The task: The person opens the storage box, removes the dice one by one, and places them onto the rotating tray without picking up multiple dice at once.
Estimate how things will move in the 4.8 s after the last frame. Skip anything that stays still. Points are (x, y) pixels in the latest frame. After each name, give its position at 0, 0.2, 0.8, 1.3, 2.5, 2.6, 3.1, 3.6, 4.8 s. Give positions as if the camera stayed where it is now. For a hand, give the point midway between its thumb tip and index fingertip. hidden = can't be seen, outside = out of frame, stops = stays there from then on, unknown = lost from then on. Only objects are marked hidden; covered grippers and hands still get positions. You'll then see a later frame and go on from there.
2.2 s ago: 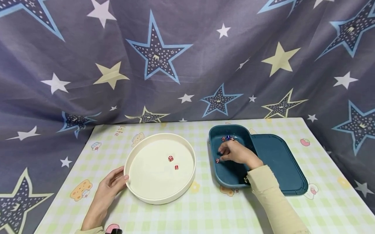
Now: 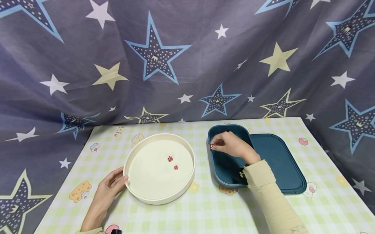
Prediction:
small red die: (212, 146) (210, 146) (196, 148) (186, 154) (176, 163) stops
right hand: (207, 148) (205, 147) (191, 150) (181, 155) (171, 158) (171, 157) (177, 151) (188, 145) (212, 137)

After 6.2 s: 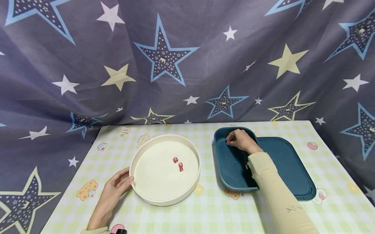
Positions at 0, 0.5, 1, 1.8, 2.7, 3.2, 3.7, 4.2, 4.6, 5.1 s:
small red die: (228, 142) (228, 142) (224, 138) (211, 133) (191, 139) (185, 145) (182, 151) (180, 154) stops
right hand: (222, 142) (222, 142) (219, 137) (205, 133) (186, 139) (180, 146) (177, 152) (176, 154) (178, 148) (183, 143)

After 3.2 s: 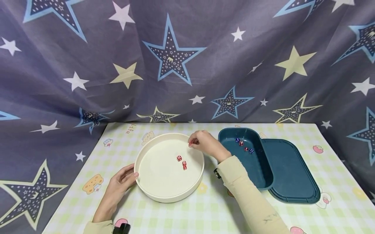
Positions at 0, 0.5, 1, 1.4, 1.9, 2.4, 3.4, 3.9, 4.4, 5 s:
small red die: (190, 144) (187, 149) (184, 153) stops
right hand: (185, 144) (181, 150) (180, 153) (182, 146) (188, 142) (197, 139) (215, 140) (222, 140) (226, 141) (231, 141)

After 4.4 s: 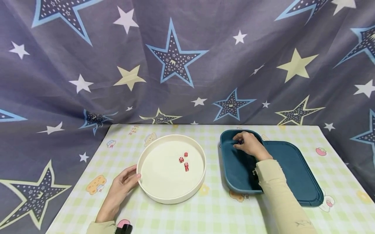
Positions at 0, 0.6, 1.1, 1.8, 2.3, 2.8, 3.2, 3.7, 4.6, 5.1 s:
blue die: (239, 142) (239, 142) (237, 144) (235, 139) (229, 136) (218, 135) (209, 137) (200, 142) (191, 154) (194, 157)
right hand: (228, 142) (233, 143) (232, 144) (229, 138) (222, 135) (212, 134) (203, 137) (194, 143) (185, 153) (186, 153)

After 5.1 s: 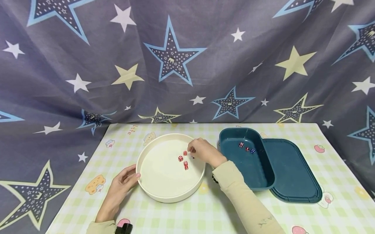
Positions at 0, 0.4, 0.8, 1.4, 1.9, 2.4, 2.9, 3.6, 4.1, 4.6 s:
right hand: (185, 152) (187, 147) (192, 143) (200, 142) (209, 141) (220, 142) (228, 144) (234, 145) (233, 147) (230, 143)

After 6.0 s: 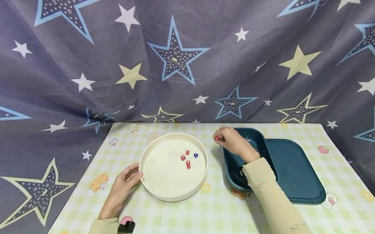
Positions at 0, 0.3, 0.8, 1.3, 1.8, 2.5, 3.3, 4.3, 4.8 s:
larger red die: (216, 138) (211, 139) (201, 144) (191, 154) (183, 164) (178, 168) stops
right hand: (209, 140) (205, 141) (194, 146) (184, 155) (177, 166) (179, 162) (195, 149) (222, 142) (231, 142)

